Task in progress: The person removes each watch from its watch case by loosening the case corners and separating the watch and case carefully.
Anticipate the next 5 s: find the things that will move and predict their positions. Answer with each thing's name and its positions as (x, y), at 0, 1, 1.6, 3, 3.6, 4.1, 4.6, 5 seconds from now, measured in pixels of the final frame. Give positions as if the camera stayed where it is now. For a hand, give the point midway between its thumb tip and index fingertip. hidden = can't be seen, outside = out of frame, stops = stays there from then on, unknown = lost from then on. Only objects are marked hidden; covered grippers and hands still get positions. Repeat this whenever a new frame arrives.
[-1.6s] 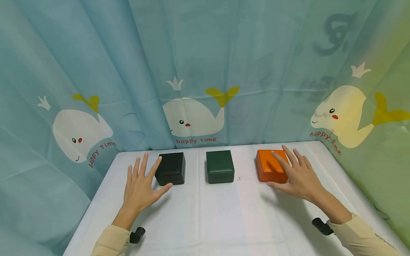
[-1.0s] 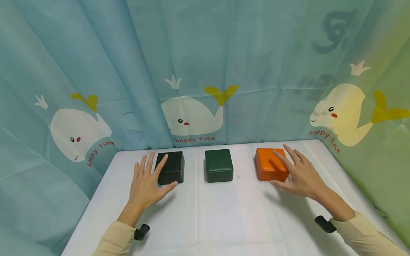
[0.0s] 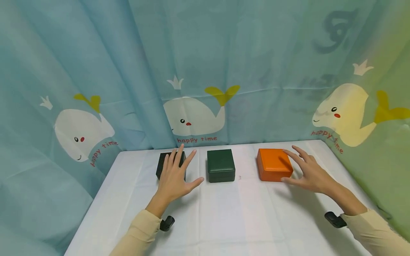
left hand: (198, 165) (245, 167) (262, 167) (265, 167) stops

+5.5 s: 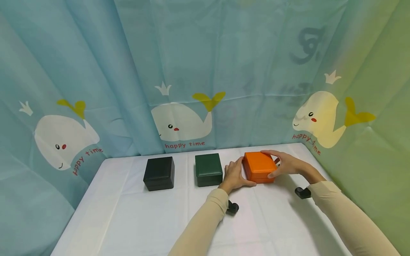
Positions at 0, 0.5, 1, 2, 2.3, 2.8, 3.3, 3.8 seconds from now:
right hand: (265, 165) (265, 163) (266, 160) (266, 149) (265, 147) (265, 145) (264, 145) (270, 142)

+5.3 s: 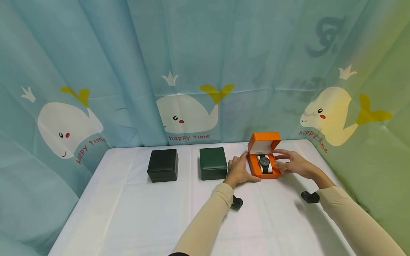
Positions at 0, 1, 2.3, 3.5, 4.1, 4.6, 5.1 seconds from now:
left hand: (255, 166) (255, 166) (255, 166) (258, 163) (261, 165) stops

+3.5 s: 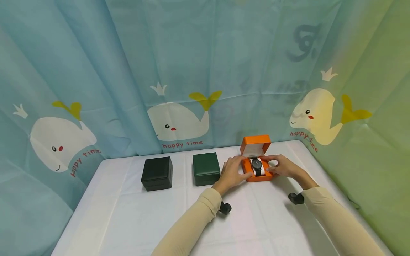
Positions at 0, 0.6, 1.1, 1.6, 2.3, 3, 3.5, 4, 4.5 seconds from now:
left hand: (250, 166) (254, 167) (255, 168) (256, 167) (258, 167) (258, 164) stops

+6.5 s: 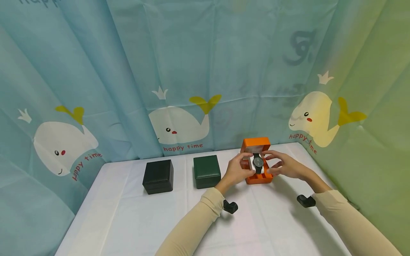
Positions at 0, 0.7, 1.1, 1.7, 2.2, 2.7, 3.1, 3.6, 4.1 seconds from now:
black wristwatch: (258, 163) (259, 163) (259, 162) (260, 163) (266, 159) (264, 163) stops

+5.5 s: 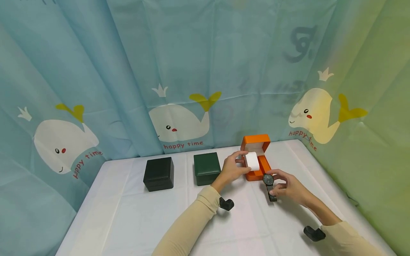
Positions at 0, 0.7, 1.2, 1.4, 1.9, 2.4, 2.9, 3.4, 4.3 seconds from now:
right hand: (269, 184) (268, 191) (266, 190) (265, 190) (264, 190) (264, 191) (264, 191) (266, 187) (267, 185)

